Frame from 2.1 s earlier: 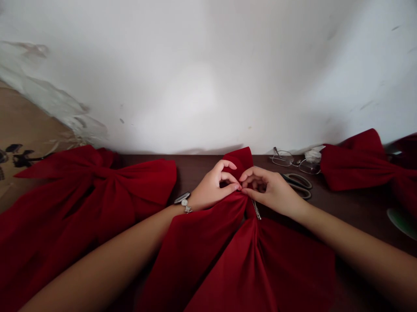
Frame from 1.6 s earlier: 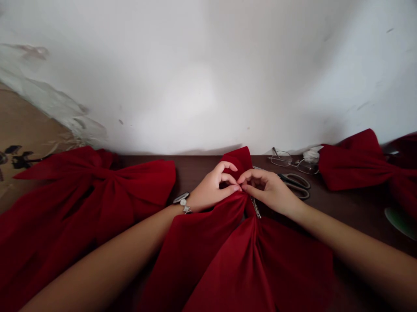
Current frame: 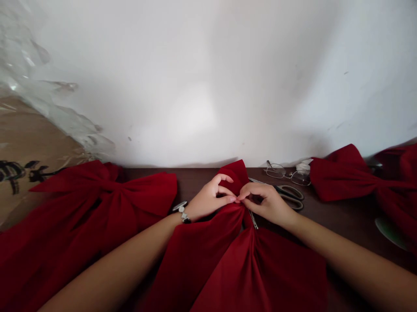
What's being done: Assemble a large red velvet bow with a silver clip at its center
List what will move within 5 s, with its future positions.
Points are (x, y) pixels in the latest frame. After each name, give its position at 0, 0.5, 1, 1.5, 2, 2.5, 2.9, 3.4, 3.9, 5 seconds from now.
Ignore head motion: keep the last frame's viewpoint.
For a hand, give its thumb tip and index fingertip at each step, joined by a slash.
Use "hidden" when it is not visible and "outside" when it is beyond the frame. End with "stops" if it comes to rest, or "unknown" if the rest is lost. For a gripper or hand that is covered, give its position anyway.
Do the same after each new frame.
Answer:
left hand: (237, 198)/(232, 185) (237, 200)/(234, 186) (237, 203)/(234, 188) (233, 199)/(233, 190) (234, 197)/(239, 196) stops
right hand: (243, 199)/(239, 203) (244, 202)/(240, 209) (242, 200)/(242, 198) (241, 200)/(243, 197) (241, 196)/(239, 194) (242, 198)/(237, 201) (240, 200)/(237, 201) (240, 199)/(239, 202) (243, 194)/(244, 198) (241, 193)/(241, 197)

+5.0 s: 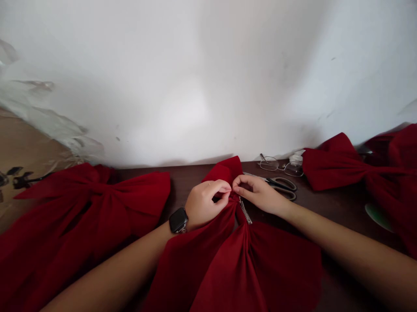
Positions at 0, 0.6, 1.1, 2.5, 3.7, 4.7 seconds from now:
left hand: (225, 192)/(231, 192) (226, 192)/(231, 193) (226, 195)/(233, 198) (226, 186)/(223, 182) stops

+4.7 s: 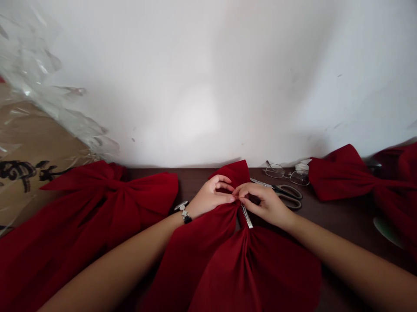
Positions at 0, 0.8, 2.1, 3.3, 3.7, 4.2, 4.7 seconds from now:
left hand: (236, 200)/(230, 184) (237, 201)/(227, 191) (237, 203)/(233, 185) (239, 204)/(237, 190) (238, 204)/(237, 183) (238, 201)/(234, 176) (236, 201)/(235, 176)
right hand: (241, 199)/(242, 203) (244, 193)/(244, 196) (239, 199)/(238, 202) (238, 199)/(238, 194) (241, 199)/(239, 200) stops

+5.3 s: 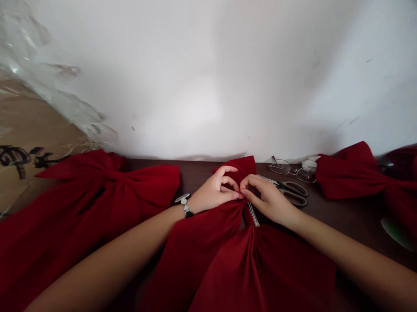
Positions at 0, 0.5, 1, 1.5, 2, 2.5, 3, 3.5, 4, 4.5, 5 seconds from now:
left hand: (240, 196)/(238, 173) (241, 194)/(236, 174) (240, 194)/(238, 174) (239, 196)/(237, 180) (239, 195)/(237, 183) (240, 195)/(233, 183) (235, 193)/(234, 182) (234, 189)/(236, 186) (235, 189)/(239, 189) stops

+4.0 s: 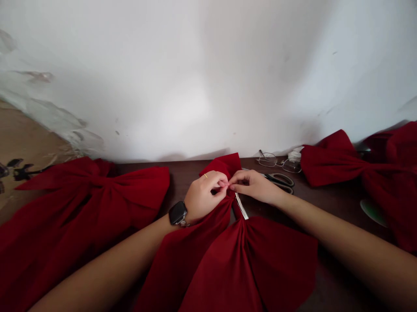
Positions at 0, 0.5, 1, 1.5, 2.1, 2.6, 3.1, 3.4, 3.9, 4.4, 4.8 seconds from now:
left hand: (223, 186)/(226, 185) (223, 186)/(227, 186) (223, 186)/(227, 184) (224, 189)/(224, 185) (222, 192)/(226, 187) (226, 189)/(225, 183) (227, 189)/(222, 181) (225, 189)/(221, 181) (225, 190)/(221, 180) stops
right hand: (230, 187)/(227, 190) (229, 189)/(230, 191) (232, 187)/(232, 190) (237, 182)/(236, 184) (234, 183)/(234, 184) (232, 189)/(228, 187) (228, 186)/(231, 191) (231, 180)/(233, 185) (230, 189)/(229, 192) (231, 184)/(232, 188) (229, 188)/(227, 187)

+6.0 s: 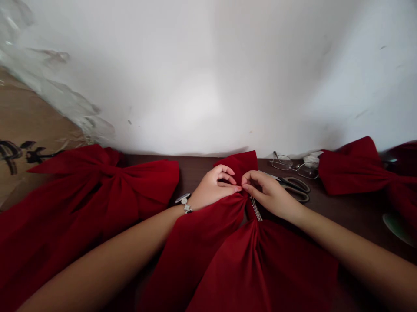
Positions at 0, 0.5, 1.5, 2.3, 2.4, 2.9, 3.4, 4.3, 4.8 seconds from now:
left hand: (239, 190)/(233, 176) (236, 189)/(236, 176) (247, 188)/(244, 189) (239, 187)/(239, 189) (243, 188)/(242, 186) (248, 187)/(250, 186) (248, 189)/(248, 193) (243, 185)/(243, 188) (244, 187)/(243, 186)

